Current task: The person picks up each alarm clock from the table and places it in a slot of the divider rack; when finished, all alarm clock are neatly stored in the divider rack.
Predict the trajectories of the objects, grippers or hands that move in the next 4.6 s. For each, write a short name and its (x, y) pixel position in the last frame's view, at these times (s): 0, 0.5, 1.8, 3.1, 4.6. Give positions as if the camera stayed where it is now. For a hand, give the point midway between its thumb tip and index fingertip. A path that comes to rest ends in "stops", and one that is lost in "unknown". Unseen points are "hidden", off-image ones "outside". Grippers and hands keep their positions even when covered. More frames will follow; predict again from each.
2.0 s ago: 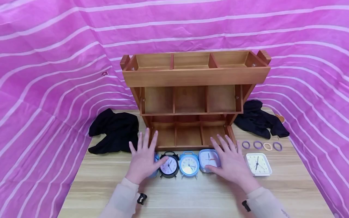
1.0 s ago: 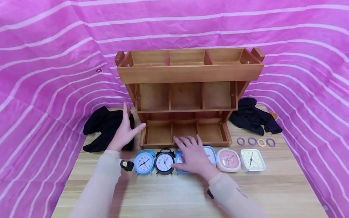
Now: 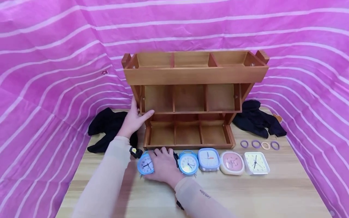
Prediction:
light blue round alarm clock: (146, 165) (146, 165) (157, 136) (161, 136) (161, 136)
right hand: (143, 165) (144, 167) (155, 137) (160, 136) (164, 164)

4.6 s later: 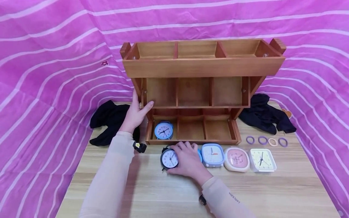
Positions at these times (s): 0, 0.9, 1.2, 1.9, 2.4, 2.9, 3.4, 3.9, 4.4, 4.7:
black round alarm clock: (170, 159) (170, 158) (171, 155) (180, 141) (189, 130) (192, 128) (192, 129) stops
right hand: (166, 160) (166, 160) (167, 156) (176, 142) (185, 131) (189, 128) (189, 129) (189, 130) (189, 130) (187, 133)

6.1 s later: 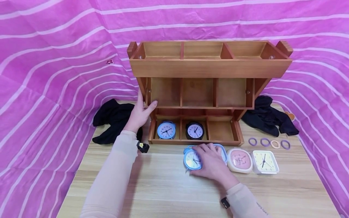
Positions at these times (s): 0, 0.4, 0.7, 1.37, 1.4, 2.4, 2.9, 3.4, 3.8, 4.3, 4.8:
light blue twin-bell alarm clock: (193, 159) (193, 159) (194, 160) (204, 151) (205, 150) (226, 128) (224, 130) (224, 131) (224, 131) (227, 131) (227, 131)
right hand: (188, 161) (189, 161) (189, 161) (198, 152) (199, 151) (219, 129) (218, 130) (218, 131) (219, 131) (216, 147) (213, 157)

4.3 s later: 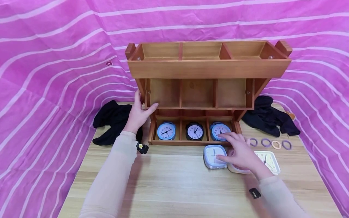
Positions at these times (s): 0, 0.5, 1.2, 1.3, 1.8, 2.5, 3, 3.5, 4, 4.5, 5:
pale blue square alarm clock: (215, 156) (215, 156) (211, 163) (211, 163) (208, 151) (179, 102) (165, 93) stops
right hand: (216, 148) (213, 158) (208, 164) (208, 164) (203, 151) (175, 103) (161, 92) (160, 91) (164, 101) (199, 126) (225, 151)

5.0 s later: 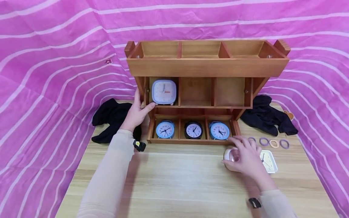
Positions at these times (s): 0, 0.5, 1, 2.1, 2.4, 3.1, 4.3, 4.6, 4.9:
pink rounded alarm clock: (233, 157) (238, 159) (237, 160) (225, 115) (211, 99) (197, 92) stops
right hand: (224, 150) (231, 160) (232, 162) (217, 118) (203, 102) (191, 93) (198, 105) (212, 122) (230, 136)

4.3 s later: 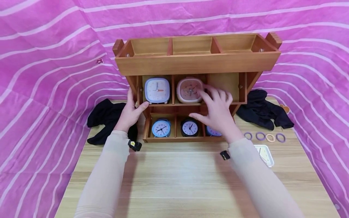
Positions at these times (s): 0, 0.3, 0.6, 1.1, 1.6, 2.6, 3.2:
white square alarm clock: (264, 155) (264, 155) (264, 155) (256, 155) (258, 156) (235, 96) (222, 88)
right hand: (192, 103) (206, 119) (225, 133) (252, 155) (254, 154) (230, 94) (218, 86)

